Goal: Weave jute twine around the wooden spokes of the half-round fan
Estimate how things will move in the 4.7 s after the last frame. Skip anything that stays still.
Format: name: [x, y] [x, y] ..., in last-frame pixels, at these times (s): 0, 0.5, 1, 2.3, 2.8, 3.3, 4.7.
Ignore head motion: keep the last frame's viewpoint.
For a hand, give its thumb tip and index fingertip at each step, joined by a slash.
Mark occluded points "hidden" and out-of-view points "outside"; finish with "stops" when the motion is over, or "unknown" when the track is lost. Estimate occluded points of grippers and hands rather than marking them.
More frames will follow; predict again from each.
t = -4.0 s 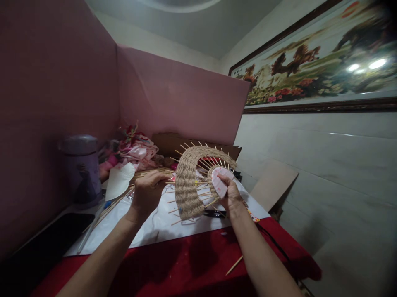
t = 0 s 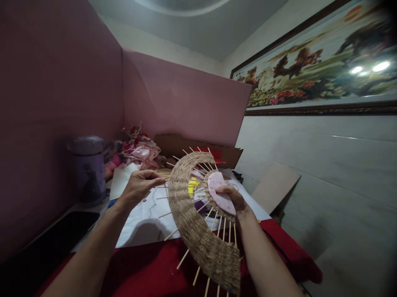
half-round jute fan with wooden spokes: [196, 205] [195, 202] [194, 164] [201, 181] [179, 188] [174, 186] [175, 188]
left hand: [167, 179]/[162, 182] [167, 178]/[166, 180] [179, 193]/[178, 189] [177, 171]/[181, 168] [155, 177]/[160, 172] [150, 175]/[155, 171] [153, 175]/[156, 174]
right hand: [215, 192]/[211, 189] [215, 188]/[212, 185] [212, 177]/[211, 175] unknown

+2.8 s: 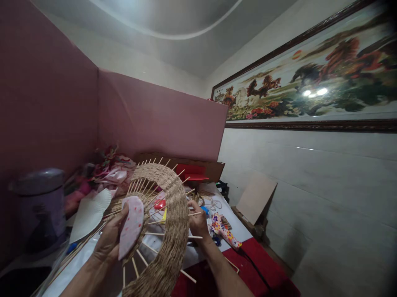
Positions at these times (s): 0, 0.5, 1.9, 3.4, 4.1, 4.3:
half-round jute fan with wooden spokes: [158, 219] [152, 218] [154, 219] [149, 216] [149, 216] [146, 213]
left hand: [131, 209]/[138, 201] [125, 207]/[131, 201] [128, 207]/[132, 204] [122, 206]/[128, 200] [121, 206]/[129, 201] unknown
right hand: [182, 209]/[183, 210] [179, 213]/[183, 219] [185, 208]/[182, 206] [189, 211]/[187, 214] [181, 216]/[179, 217] [182, 217]/[179, 218]

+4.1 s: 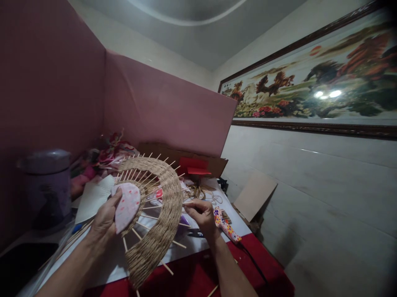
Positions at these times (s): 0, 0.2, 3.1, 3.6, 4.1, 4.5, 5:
half-round jute fan with wooden spokes: [152, 204] [150, 201] [135, 187] [135, 188] [136, 186] [140, 185] [143, 163]
right hand: [185, 207]/[182, 208] [185, 207]/[182, 208] [175, 227]/[171, 229] [169, 242]/[173, 250] [181, 252]/[170, 250] [183, 247]/[173, 248] [181, 238]/[174, 231]

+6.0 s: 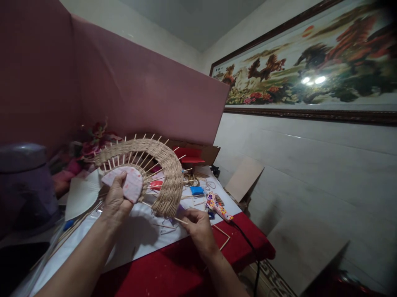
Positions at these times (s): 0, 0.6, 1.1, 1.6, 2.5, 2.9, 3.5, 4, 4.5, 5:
half-round jute fan with wooden spokes: [138, 167] [136, 165] [136, 165] [139, 163] [148, 162] [153, 163] [157, 165] stops
left hand: [127, 174]/[125, 171] [125, 174]/[124, 172] [127, 175]/[126, 173] [130, 174]/[128, 172] [143, 179]/[142, 169] [153, 185]/[152, 173] [161, 192]/[163, 187] [161, 194]/[164, 186] [162, 194]/[165, 190] [161, 194]/[164, 190]
right hand: [177, 216]/[178, 223] [179, 215]/[175, 215] [182, 215]/[179, 217] [184, 214]/[183, 218] [199, 207]/[199, 215] [203, 207]/[203, 215] [207, 209]/[207, 217] stops

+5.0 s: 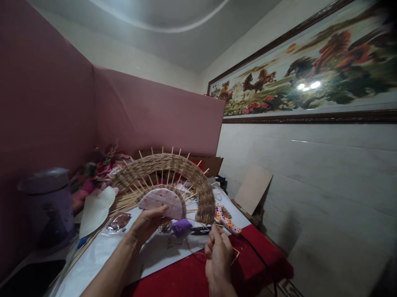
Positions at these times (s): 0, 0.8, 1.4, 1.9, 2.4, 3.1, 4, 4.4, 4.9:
left hand: [167, 207]/[170, 204] [165, 206]/[164, 197] [164, 205]/[163, 197] [165, 204]/[165, 192] stops
right hand: [214, 222]/[214, 232] [215, 217]/[213, 226] [210, 213]/[210, 223] [214, 212]/[213, 224] [217, 212]/[215, 225] [217, 211]/[215, 221] [220, 211]/[217, 219] [221, 211]/[217, 216] [211, 212]/[211, 213]

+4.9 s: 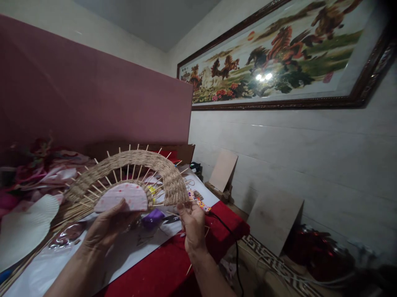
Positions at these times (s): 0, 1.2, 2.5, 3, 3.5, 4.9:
right hand: [180, 201]/[181, 202] [174, 202]/[175, 201] [179, 201]/[182, 201] [185, 198]/[186, 203] [188, 196]/[188, 202] [190, 196]/[189, 201]

